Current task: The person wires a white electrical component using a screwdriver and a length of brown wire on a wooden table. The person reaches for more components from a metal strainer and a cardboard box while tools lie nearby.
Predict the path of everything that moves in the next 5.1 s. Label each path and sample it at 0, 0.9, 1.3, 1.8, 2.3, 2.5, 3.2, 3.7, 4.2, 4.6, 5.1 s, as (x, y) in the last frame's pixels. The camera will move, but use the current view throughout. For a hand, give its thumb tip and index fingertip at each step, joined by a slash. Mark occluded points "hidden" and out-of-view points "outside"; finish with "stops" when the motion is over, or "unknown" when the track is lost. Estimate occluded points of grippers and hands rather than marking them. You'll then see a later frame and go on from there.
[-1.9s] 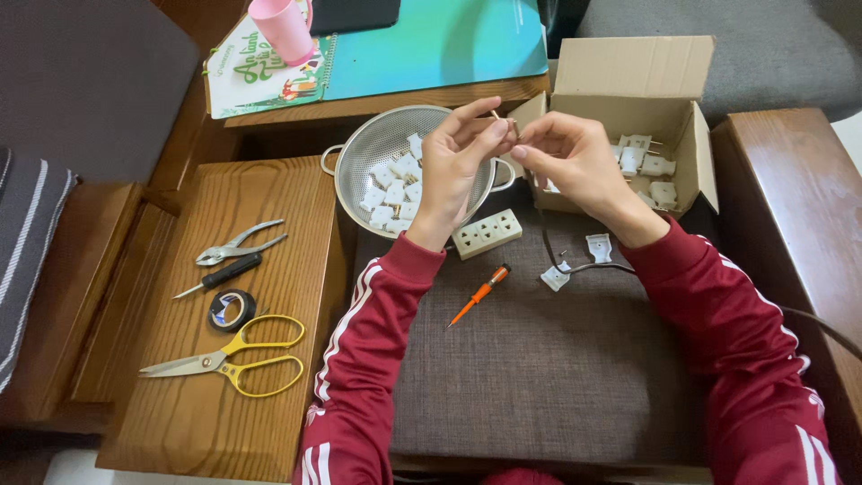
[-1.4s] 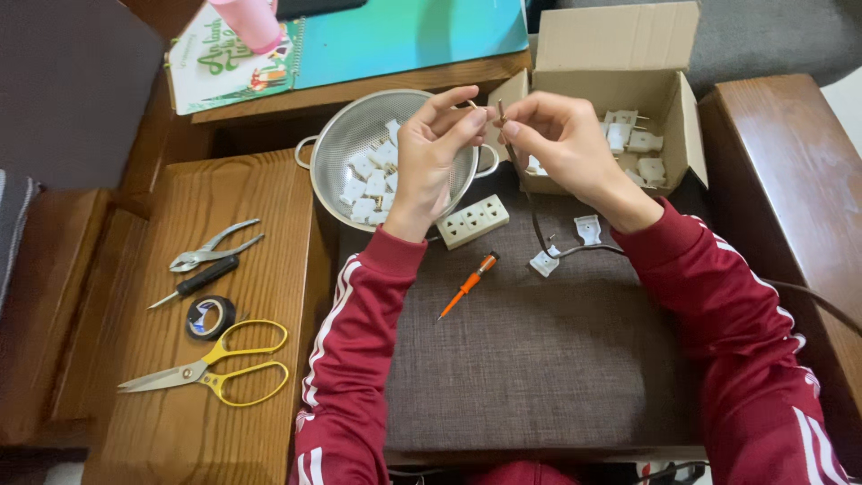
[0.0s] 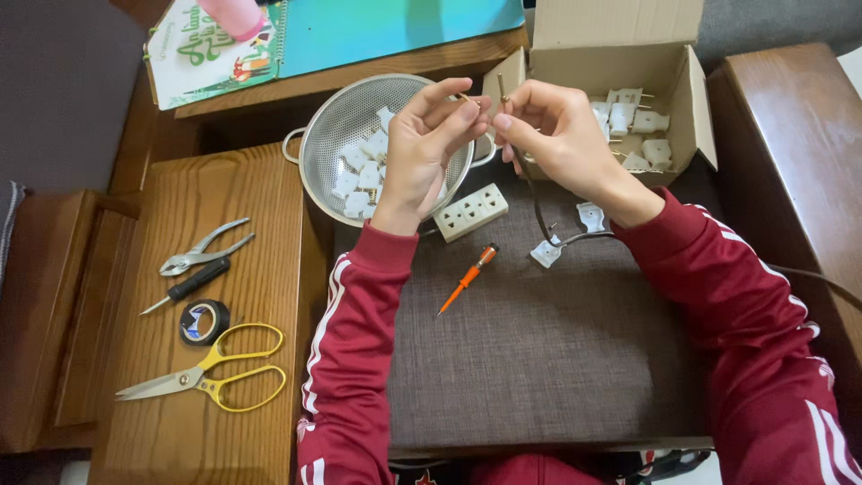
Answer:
brass plug pin: (465, 98) (476, 100) (477, 101) (479, 104) (484, 107) (482, 105) (482, 105) (476, 106) stops
left hand: (474, 109)/(470, 84) (481, 110)/(481, 85) (482, 111)/(480, 84) (484, 113)/(483, 90) (488, 117)/(486, 92) (485, 113)/(483, 86) (492, 117)/(489, 91) (485, 114)/(490, 102) stops
right hand: (493, 120)/(507, 127) (493, 118)/(506, 124) (492, 117)/(506, 124) (494, 118)/(511, 121) (494, 119)/(509, 124) (492, 123)/(509, 118) (487, 128)/(526, 108) (495, 120)/(505, 108) (496, 115)/(515, 100) stops

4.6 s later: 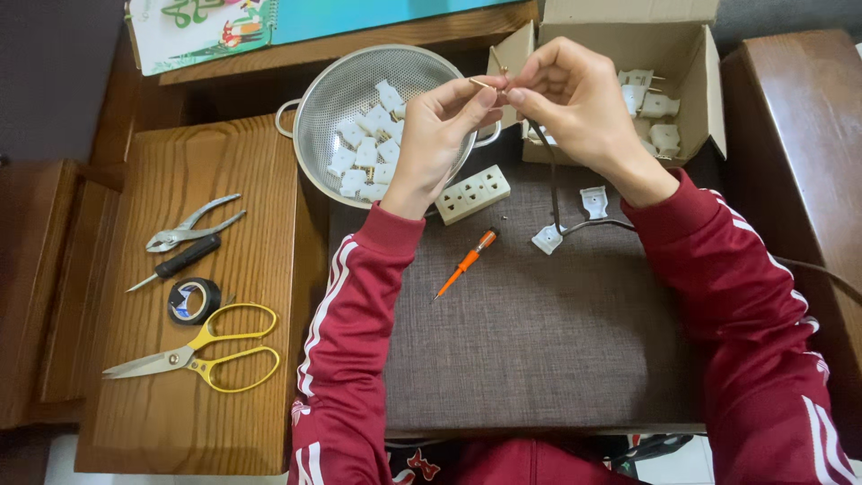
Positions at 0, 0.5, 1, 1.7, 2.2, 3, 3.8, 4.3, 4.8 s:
brown electrical wire: (556, 216) (554, 215) (549, 214) (552, 214) (553, 212) (548, 202) (550, 198) (548, 217) (552, 221)
brass plug pin: (482, 85) (480, 84) (472, 81) (487, 82) (477, 78) (481, 76) (486, 80) (498, 89) (513, 102)
tiny metal screw: (504, 217) (504, 217) (504, 217) (504, 217) (504, 217) hidden hidden hidden (521, 110)
left hand: (493, 93)/(503, 86) (494, 93)/(501, 86) (484, 90)/(495, 85) (496, 92)/(509, 87) (488, 92)/(506, 88) (490, 89)/(505, 83) (495, 88)/(508, 80) (508, 95)/(517, 81) (520, 116)/(528, 117)
right hand: (506, 94)/(523, 83) (500, 105)/(524, 81) (540, 101)/(533, 121) outside (520, 477)/(525, 451) (500, 227)/(493, 228) (504, 211)/(504, 212) (522, 144)/(517, 136) (535, 97)/(536, 100)

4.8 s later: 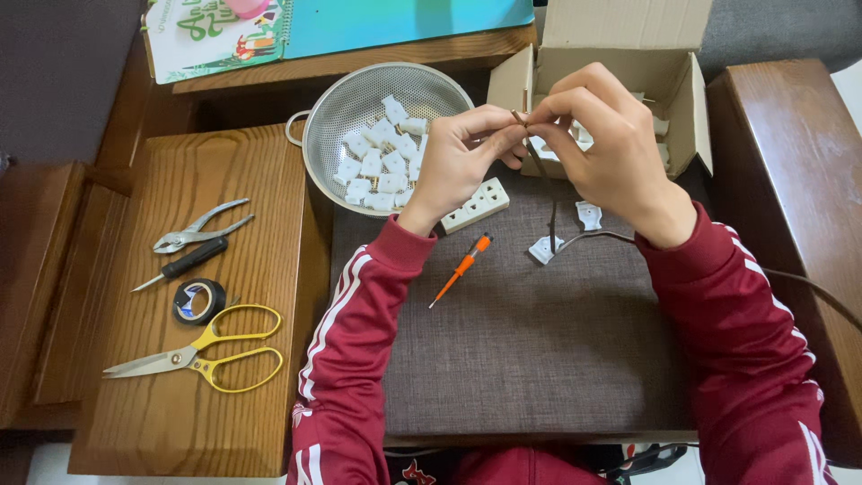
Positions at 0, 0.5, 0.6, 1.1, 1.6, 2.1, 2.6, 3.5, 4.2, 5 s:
right hand: (538, 114)/(539, 116) (530, 129)/(537, 123) (529, 129)/(537, 123) (536, 118)/(533, 120) (533, 118)/(531, 119) (536, 117)/(534, 118) (531, 120)/(533, 118) (529, 127)/(537, 123) (526, 127)/(535, 124) (538, 122)/(533, 125)

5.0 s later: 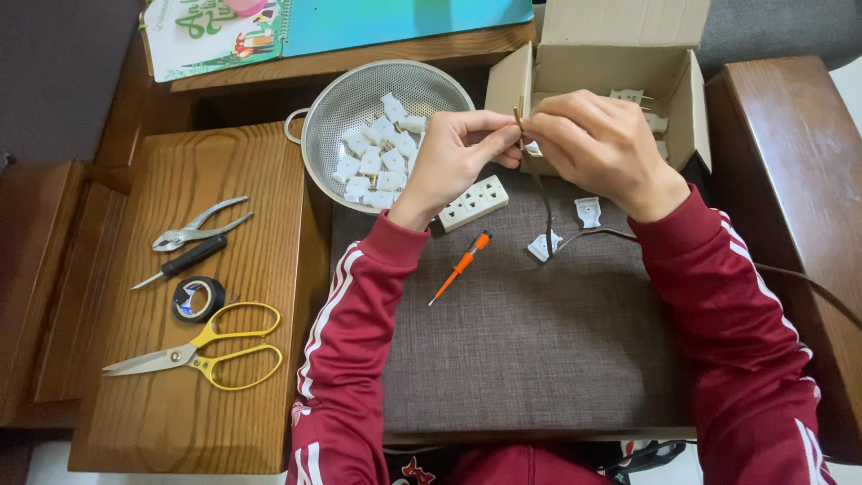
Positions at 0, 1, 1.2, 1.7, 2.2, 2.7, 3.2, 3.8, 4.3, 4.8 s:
brown electrical wire: (548, 229) (541, 211) (520, 162) (543, 215) (545, 217) (541, 222) stops
brass plug pin: (519, 119) (505, 106) (495, 102) (487, 92) (481, 88) (490, 93) (488, 93) (478, 86) stops
orange screwdriver: (462, 265) (455, 274) (460, 248) (577, 83) (575, 98) (578, 105) (571, 86) (566, 88) stops
left hand: (519, 132)/(527, 129) (510, 116)/(514, 111) (501, 113)/(504, 107) (492, 106)/(499, 107) (487, 103)/(498, 102) (496, 109)/(504, 107) (494, 109)/(502, 107) (484, 103)/(493, 99) stops
right hand: (538, 119)/(532, 122) (463, 274)/(463, 260) (482, 245)/(474, 244) (582, 65)/(586, 83) (580, 81)/(588, 101) (594, 86)/(600, 100) (586, 79)/(603, 69) (593, 64)/(594, 87) (575, 79)/(591, 78) (586, 67)/(589, 78)

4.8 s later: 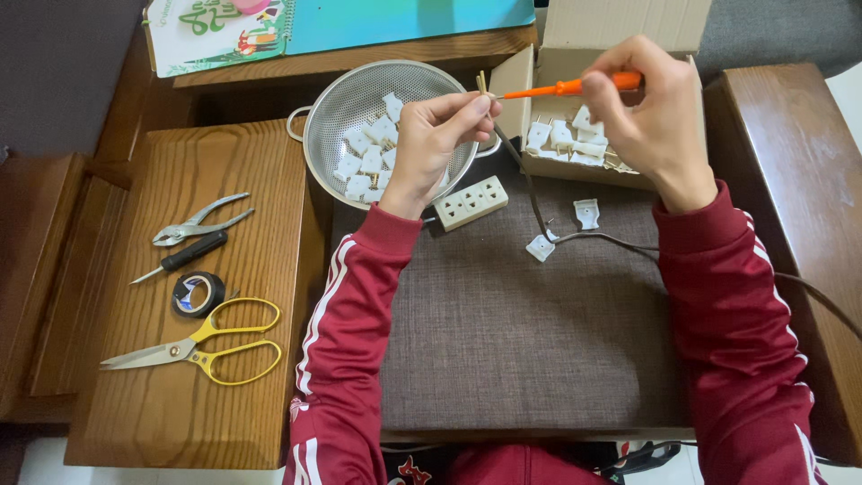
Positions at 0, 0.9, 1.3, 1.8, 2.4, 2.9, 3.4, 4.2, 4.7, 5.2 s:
brown electrical wire: (539, 220) (537, 221) (539, 216) (537, 204) (540, 218) (533, 219) (534, 226) (545, 228) (563, 238) (561, 239)
brass plug pin: (481, 86) (481, 87) (475, 80) (464, 80) (473, 86) (469, 90) (465, 88) (481, 73) (482, 77) (490, 72)
orange screwdriver: (566, 88) (563, 93) (557, 101) (463, 261) (461, 274) stops
left hand: (487, 104)/(496, 101) (487, 104)/(495, 102) (480, 97)/(491, 91) (476, 93)/(472, 78) (484, 98)/(487, 66) (490, 97)/(488, 76) (487, 96)/(488, 74) (495, 105)/(512, 85) (503, 107)/(510, 100) (503, 107)/(515, 96)
right hand: (589, 70)/(592, 81) (565, 91)/(583, 94) (554, 112)/(557, 98) (466, 269)/(485, 253) (512, 132)/(520, 122) (497, 144)/(499, 146) (499, 144)/(497, 155) (510, 127)/(502, 149) (499, 141)/(501, 159) (497, 140)/(504, 162)

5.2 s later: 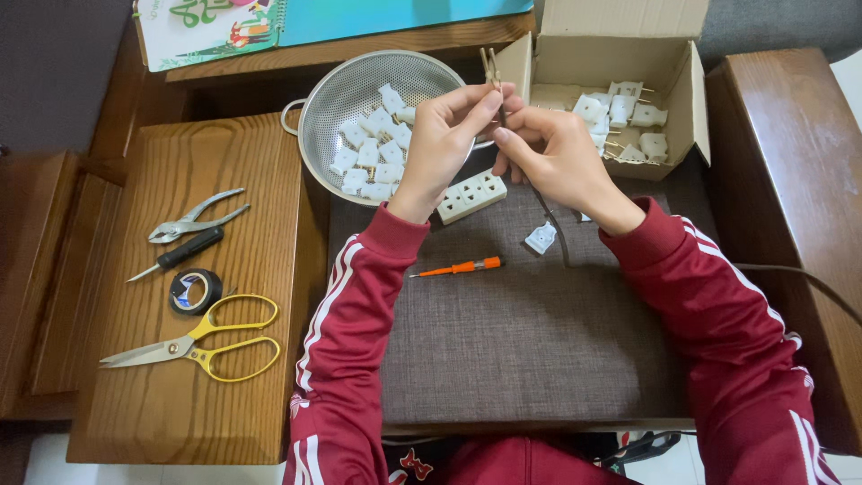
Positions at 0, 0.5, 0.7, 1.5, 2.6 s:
brown electrical wire: (559, 232) (540, 205) (537, 208) (539, 220) (538, 221)
brass plug pin: (485, 62) (454, 60) (461, 64) (476, 72) (471, 71)
white plug casing half: (540, 238) (540, 238) (540, 238) (522, 232) (510, 220)
white plug casing half: (586, 206) (586, 206) (586, 206) hidden (570, 195)
left hand: (498, 98)/(511, 87) (485, 89)/(501, 75) (493, 94)/(508, 83) (511, 107)/(527, 100) (506, 106)/(521, 94)
right hand: (493, 132)/(501, 155) (523, 126)/(518, 129) (548, 172)/(543, 171) (521, 237)/(535, 227) (565, 193)/(582, 183)

